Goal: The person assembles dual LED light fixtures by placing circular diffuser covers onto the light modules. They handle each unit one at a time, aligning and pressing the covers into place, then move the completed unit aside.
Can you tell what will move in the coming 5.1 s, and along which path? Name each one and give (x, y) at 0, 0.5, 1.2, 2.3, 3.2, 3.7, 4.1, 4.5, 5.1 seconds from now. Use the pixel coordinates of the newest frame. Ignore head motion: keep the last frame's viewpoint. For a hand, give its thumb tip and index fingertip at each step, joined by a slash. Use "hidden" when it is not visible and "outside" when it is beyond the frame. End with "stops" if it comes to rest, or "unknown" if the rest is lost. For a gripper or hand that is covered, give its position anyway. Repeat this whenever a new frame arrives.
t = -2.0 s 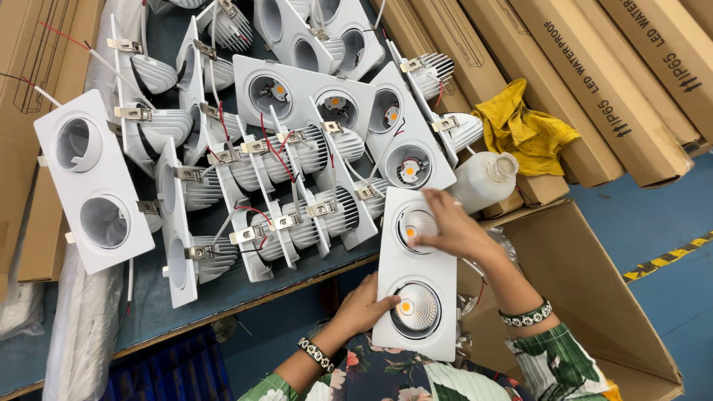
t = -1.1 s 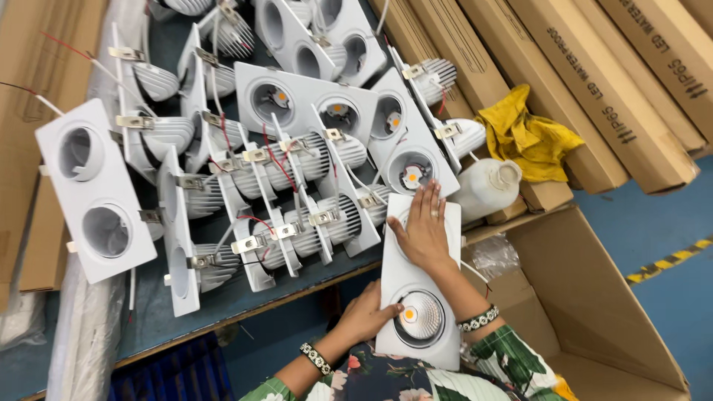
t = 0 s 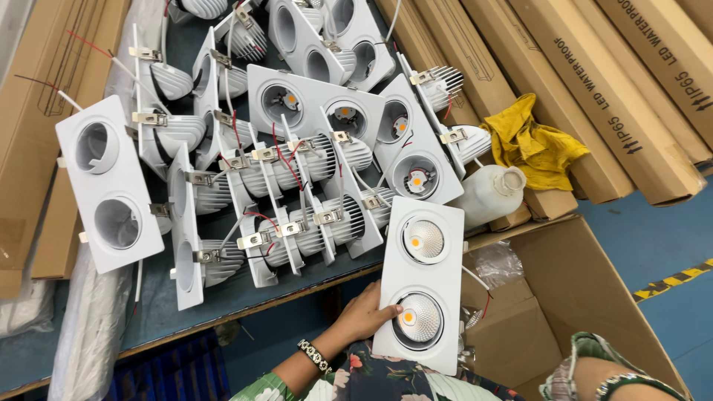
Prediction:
right hand: (431, 251)/(452, 211) (449, 261)/(473, 213) (412, 257)/(426, 210) (391, 220)/(425, 182) (390, 228)/(423, 193) (421, 265)/(439, 213) (421, 261)/(432, 202) (421, 263)/(430, 211) (421, 264)/(428, 210)

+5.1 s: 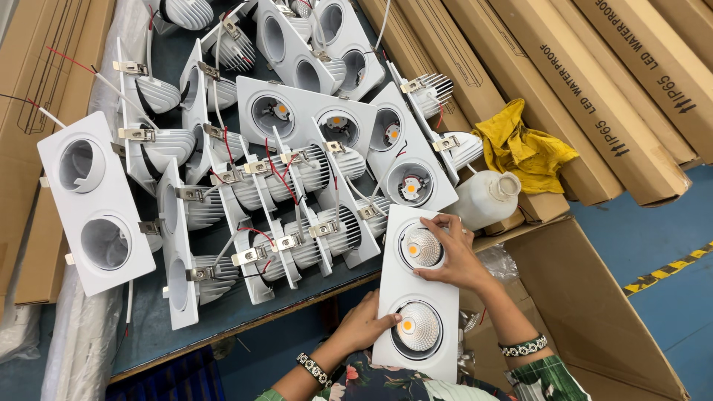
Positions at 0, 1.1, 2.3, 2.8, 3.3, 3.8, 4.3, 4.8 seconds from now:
right hand: (417, 274)/(423, 221) (402, 254)/(426, 218) (400, 251)/(422, 220) (401, 251)/(422, 220) (396, 246)/(419, 215) (393, 246)/(414, 208) (415, 271)/(437, 220) (416, 275)/(425, 221)

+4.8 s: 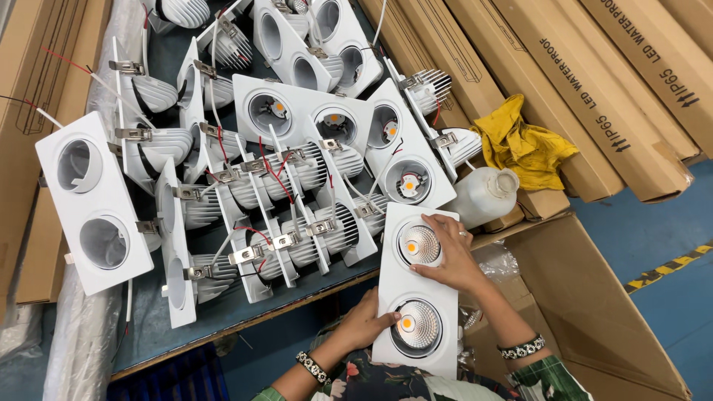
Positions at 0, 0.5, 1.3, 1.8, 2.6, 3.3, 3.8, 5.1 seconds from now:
right hand: (414, 273)/(424, 219) (418, 246)/(431, 198) (378, 231)/(411, 194) (380, 232)/(414, 196) (414, 272)/(427, 220) (414, 269)/(419, 218) (418, 270)/(417, 218) (378, 234)/(409, 197)

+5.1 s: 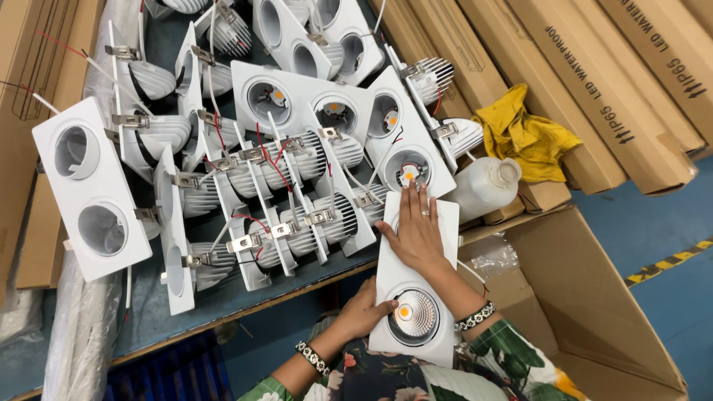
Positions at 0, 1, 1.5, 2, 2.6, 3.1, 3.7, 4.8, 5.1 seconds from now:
left hand: (396, 304)/(385, 279) (396, 306)/(385, 278) (393, 305)/(383, 279) (393, 303)/(385, 280) (392, 306)/(382, 299) (407, 311)/(387, 291) (405, 316)/(386, 289) (397, 294)/(389, 282) (399, 294)/(390, 281)
right hand: (375, 223)/(407, 187) (472, 193)/(445, 176) (383, 234)/(414, 193) (394, 237)/(416, 196) (462, 318)/(450, 312) (459, 310)/(476, 284) (428, 330)/(428, 309) (416, 337)/(420, 307) (421, 335)/(423, 306)

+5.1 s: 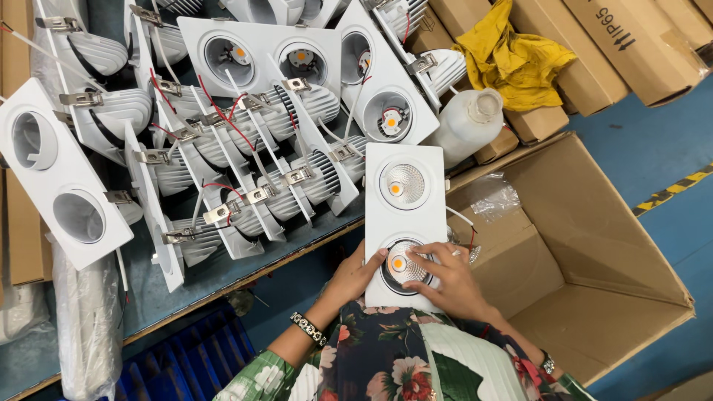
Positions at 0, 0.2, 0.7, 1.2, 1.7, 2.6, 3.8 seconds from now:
left hand: (384, 248)/(378, 235) (390, 254)/(381, 238) (399, 265)/(390, 244) (397, 267)/(388, 247) (400, 266)/(392, 242) (392, 271)/(383, 248) (397, 282)/(386, 244)
right hand: (409, 286)/(410, 257) (425, 278)/(430, 253) (418, 271)/(422, 256) (416, 275)/(424, 249) (422, 273)/(427, 249) (495, 248)/(493, 246) (483, 234)/(479, 235)

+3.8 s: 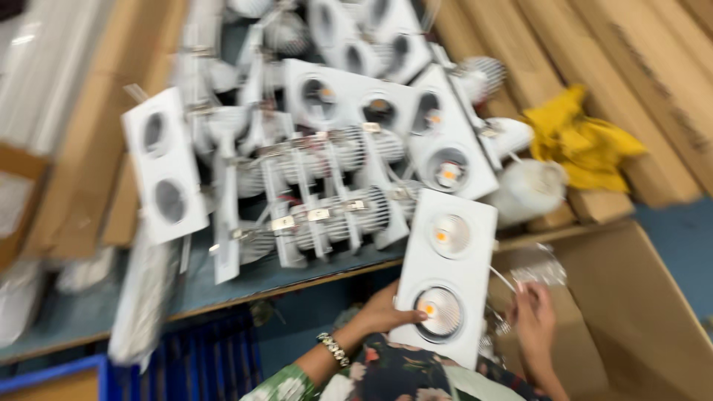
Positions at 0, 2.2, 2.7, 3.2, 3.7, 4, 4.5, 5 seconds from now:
white dual LED light fixture with reflectors: (444, 275) hidden hidden (464, 262) (456, 265) (481, 273) (483, 263) (483, 263)
white plastic retaining ring: hidden outside outside (334, 276) (472, 312) (482, 306) (521, 299) (530, 313)
left hand: (424, 318)/(419, 280) outside outside (347, 276)/(358, 272) (464, 299)/(462, 290) (473, 296)/(471, 283) (495, 286)/(495, 272) (444, 283)/(427, 256)

